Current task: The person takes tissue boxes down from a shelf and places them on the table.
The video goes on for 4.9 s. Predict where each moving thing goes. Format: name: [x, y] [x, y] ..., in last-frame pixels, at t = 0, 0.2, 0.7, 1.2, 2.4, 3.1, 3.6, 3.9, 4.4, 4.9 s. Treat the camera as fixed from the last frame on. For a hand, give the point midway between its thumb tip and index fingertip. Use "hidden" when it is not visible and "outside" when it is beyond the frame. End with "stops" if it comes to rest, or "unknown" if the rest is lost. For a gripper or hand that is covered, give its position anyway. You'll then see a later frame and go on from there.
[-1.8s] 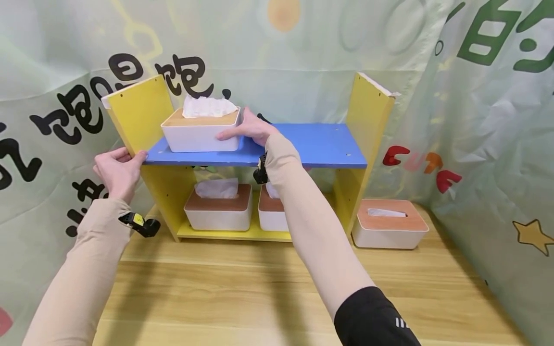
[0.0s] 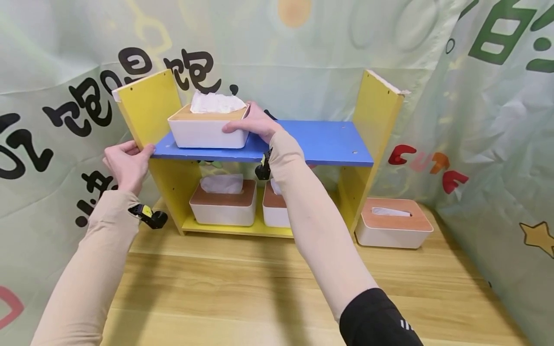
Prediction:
white tissue box with light bamboo lid: [209, 125] [210, 126] [218, 127] [229, 129] [260, 137] [274, 162] [292, 179] [300, 191] [311, 206] [320, 219]
right hand: [230, 119] [236, 116] [244, 108] [256, 110] [289, 125] [310, 150] [327, 166] [332, 180] [340, 196] [349, 210]

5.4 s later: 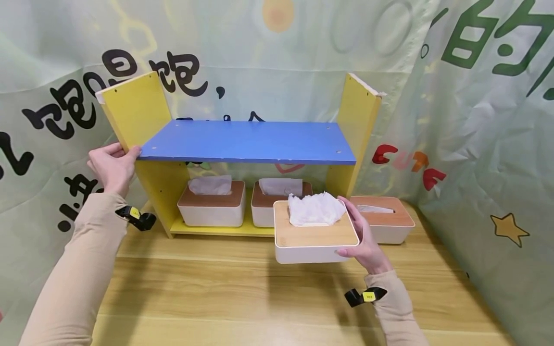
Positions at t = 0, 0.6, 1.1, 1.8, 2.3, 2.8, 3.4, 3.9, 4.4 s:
white tissue box with light bamboo lid: [316, 231] [327, 246] [336, 255] [351, 263] [359, 266] [366, 270] [364, 271] [367, 271] [385, 267]
right hand: [341, 222] [351, 235] [361, 245] [375, 253] [384, 258] [393, 264] [392, 267] [388, 254] [409, 253]

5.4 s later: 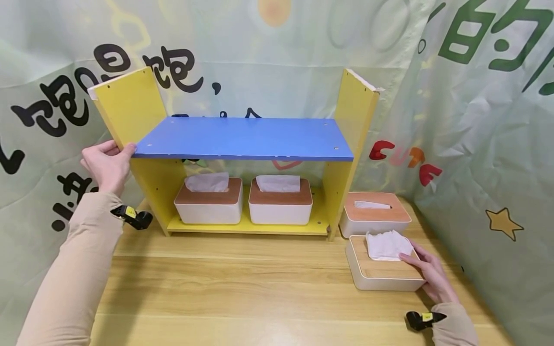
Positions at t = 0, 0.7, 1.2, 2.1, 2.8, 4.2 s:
right hand: [410, 248] [410, 247] [410, 248] [413, 247] [417, 241] [354, 228]

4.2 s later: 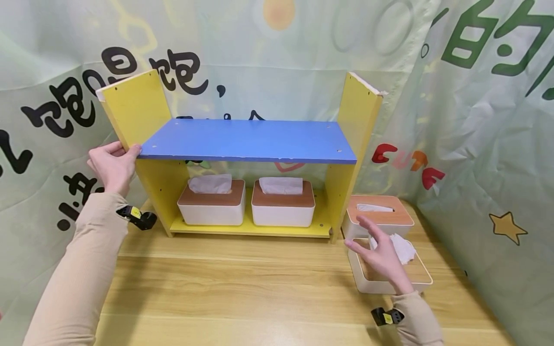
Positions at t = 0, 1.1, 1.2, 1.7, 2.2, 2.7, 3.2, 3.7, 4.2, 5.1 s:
right hand: [357, 230] [326, 222] [324, 220] [317, 214] [312, 206] [310, 199] stops

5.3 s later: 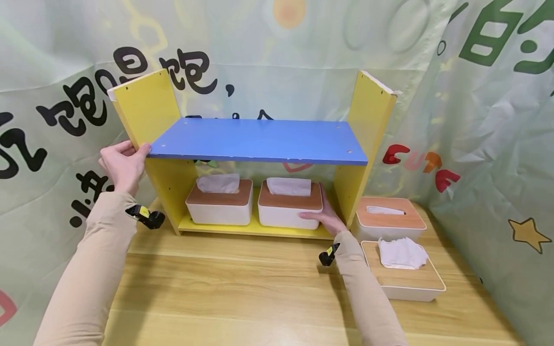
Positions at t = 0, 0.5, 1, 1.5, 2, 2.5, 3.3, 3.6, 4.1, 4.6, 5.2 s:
white tissue box with reddish wood lid: [290, 205] [289, 205] [288, 205] [288, 206] [289, 208] [292, 212] [301, 228] [304, 234] [306, 243] [308, 250] [308, 257]
right hand: [317, 198] [316, 199] [317, 198] [315, 199] [319, 201] [323, 206] [331, 224] [333, 230] [336, 238] [338, 245] [338, 252]

